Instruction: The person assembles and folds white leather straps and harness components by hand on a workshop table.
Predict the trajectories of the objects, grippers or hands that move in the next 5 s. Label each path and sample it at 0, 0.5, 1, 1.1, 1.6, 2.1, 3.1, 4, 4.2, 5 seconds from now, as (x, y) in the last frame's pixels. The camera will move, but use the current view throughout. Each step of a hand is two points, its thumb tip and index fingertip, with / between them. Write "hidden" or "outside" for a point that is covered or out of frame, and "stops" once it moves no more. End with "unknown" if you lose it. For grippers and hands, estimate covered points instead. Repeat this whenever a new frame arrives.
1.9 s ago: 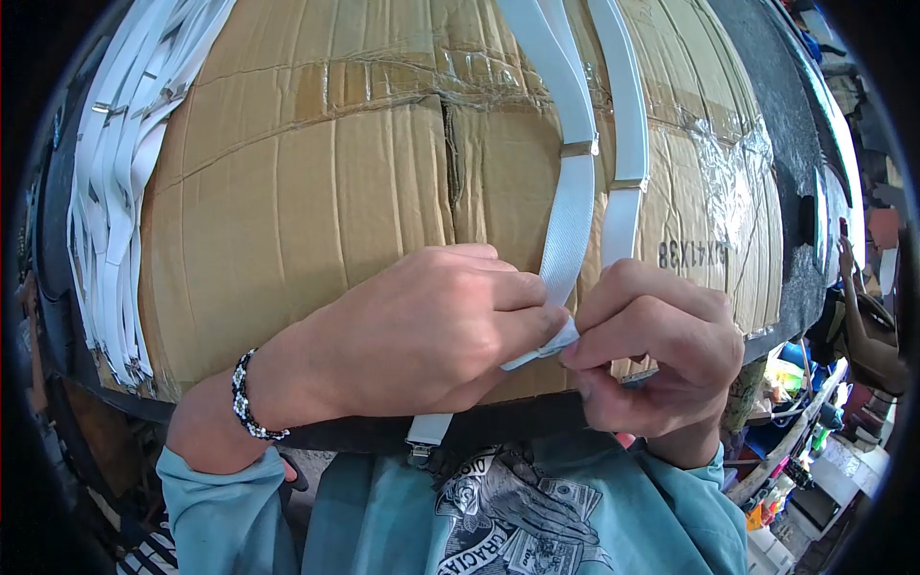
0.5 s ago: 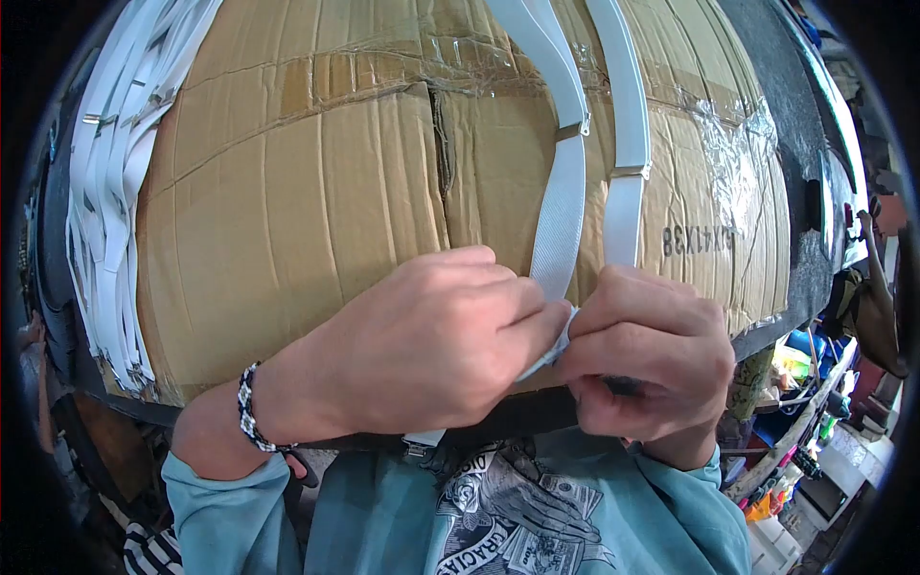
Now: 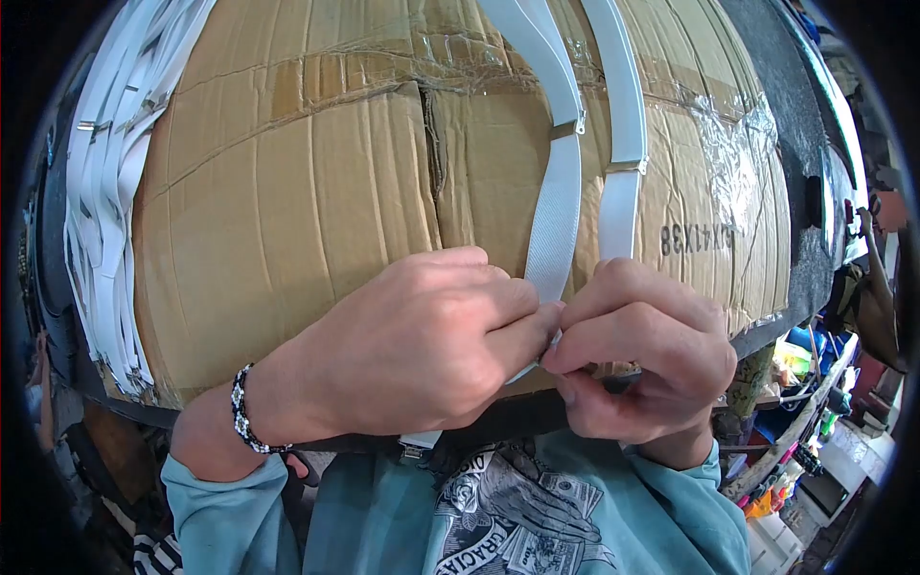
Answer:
white Y-shaped suspenders: (553, 230) (556, 231) (556, 232) (557, 231) (558, 232) (558, 231) (554, 246) (567, 243) stops
left hand: (497, 378)/(542, 336) (496, 374)/(556, 324) (492, 376)/(550, 327) (491, 375)/(548, 329) (494, 370)/(548, 328) (490, 367)/(538, 330) (476, 348)/(546, 316) (478, 364)/(558, 315) (476, 368)/(545, 319) (485, 358)/(559, 316)
right hand: (561, 370)/(563, 359) (582, 374)/(585, 359) (580, 370)/(578, 364) (577, 373)/(573, 358) (591, 367)/(590, 343) (586, 360)/(590, 352) (665, 346)/(689, 323) (561, 364)/(574, 350) (581, 356)/(593, 342) (563, 369)/(571, 356)

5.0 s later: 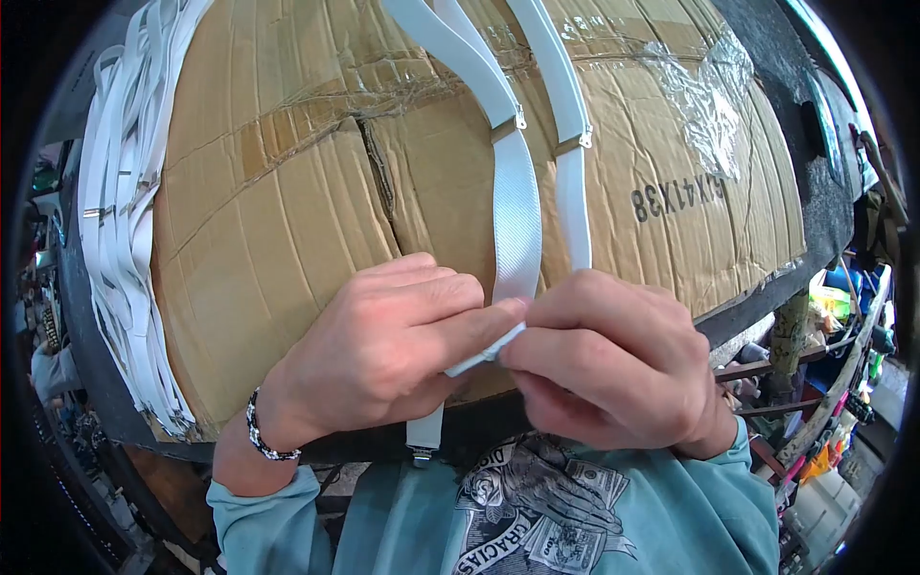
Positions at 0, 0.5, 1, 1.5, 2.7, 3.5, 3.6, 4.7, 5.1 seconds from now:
white Y-shaped suspenders: (517, 230) (517, 229) (542, 233) (548, 227) (551, 173) (667, 279) (679, 269) (548, 153) (604, 137)
small brown rubber piece: hidden hidden (679, 243) (687, 225) hidden (738, 213) (746, 186) (573, 290) (661, 249)
left hand: (466, 358)/(524, 307) (460, 361)/(528, 308) (457, 350)/(522, 304) (456, 334)/(514, 291) (434, 300)/(489, 223) (494, 475)/(542, 402) (489, 466)/(542, 383) (500, 344)/(516, 259) (571, 345)/(541, 212)
right hand: (537, 360)/(527, 348) (558, 349)/(555, 329) (679, 268)/(692, 237) (690, 243)/(704, 214) (594, 344)/(598, 303) (744, 225)/(723, 157) (749, 207)/(736, 149) (582, 309)/(578, 267) (655, 261)/(653, 214)

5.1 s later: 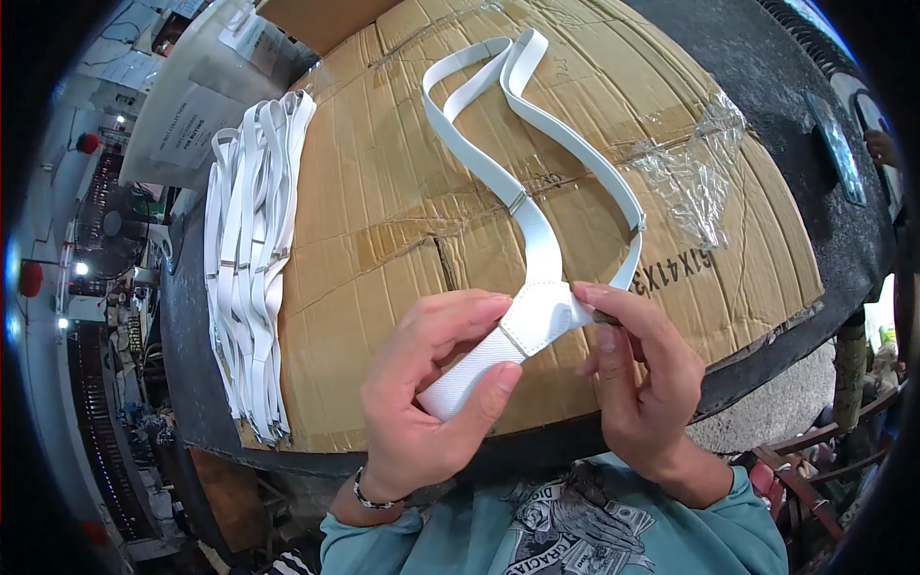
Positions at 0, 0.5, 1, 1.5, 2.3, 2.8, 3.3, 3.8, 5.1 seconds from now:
white Y-shaped suspenders: (542, 256) (584, 250) (627, 261) (578, 247) (556, 263) (525, 277) (531, 280) (506, 285) (499, 289)
small brown rubber piece: (604, 318) (636, 271) (671, 245) (636, 248) (616, 252) (580, 281) (584, 288) (571, 303) (577, 374)
left hand: (516, 370)/(495, 303) (567, 386)/(535, 263) (590, 393)/(575, 241) (583, 398)/(588, 254) (588, 400)/(607, 312) (572, 375)/(579, 343) (551, 400)/(580, 342) (556, 396)/(579, 356) (546, 389)/(569, 360)
right hand: (602, 327)/(593, 295) (630, 283)/(628, 253) (670, 259)/(663, 228) (630, 266)/(624, 231) (611, 269)/(602, 238) (582, 300)/(569, 272) (591, 308)/(574, 275) (576, 316)/(560, 291) (595, 376)/(578, 356)

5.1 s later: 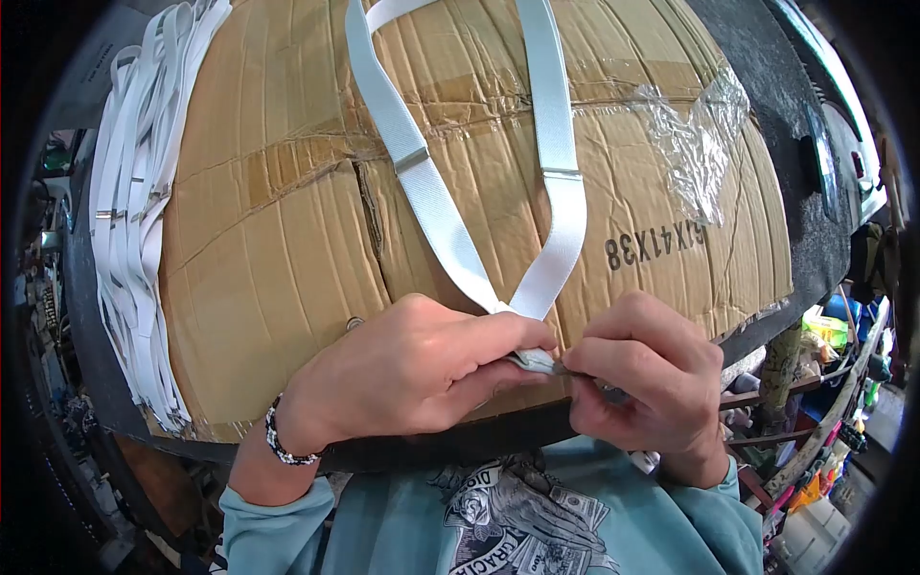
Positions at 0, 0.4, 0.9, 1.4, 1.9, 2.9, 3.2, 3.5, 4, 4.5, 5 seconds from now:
small brown rubber piece: (561, 368) (539, 363) (524, 360) (529, 364) (579, 363) (574, 360) (607, 334) (625, 311) hidden hidden hidden
left hand: (513, 381)/(547, 346) (507, 379)/(546, 335) (519, 373)/(548, 334) (517, 377)/(544, 338) (512, 379)/(547, 341) (501, 359)/(528, 330) (501, 372)/(534, 336) (492, 378)/(531, 336) (496, 375)/(538, 330) stops
right hand: (579, 367)/(571, 349) (563, 362)/(551, 356) (551, 362)/(542, 352) (561, 361)/(549, 348) (575, 365)/(573, 343) (578, 360)/(582, 342) (606, 346)/(608, 310) (614, 326)/(619, 294) (546, 373)/(542, 350) (553, 364)/(550, 345) (553, 361)/(540, 349)

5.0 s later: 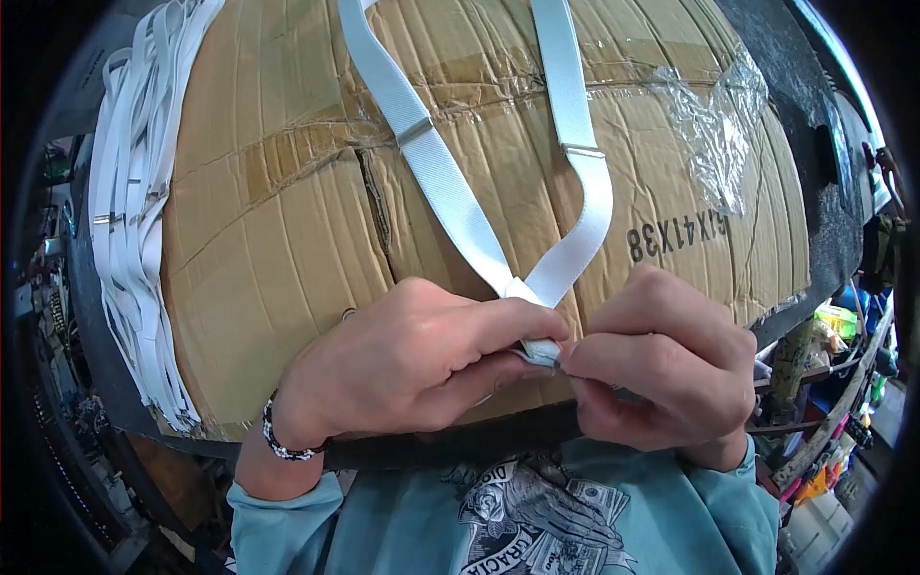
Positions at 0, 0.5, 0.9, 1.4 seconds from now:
right hand: (575, 361)/(564, 352) (571, 360)/(563, 345) (581, 350)/(577, 333) (584, 351)/(569, 341)

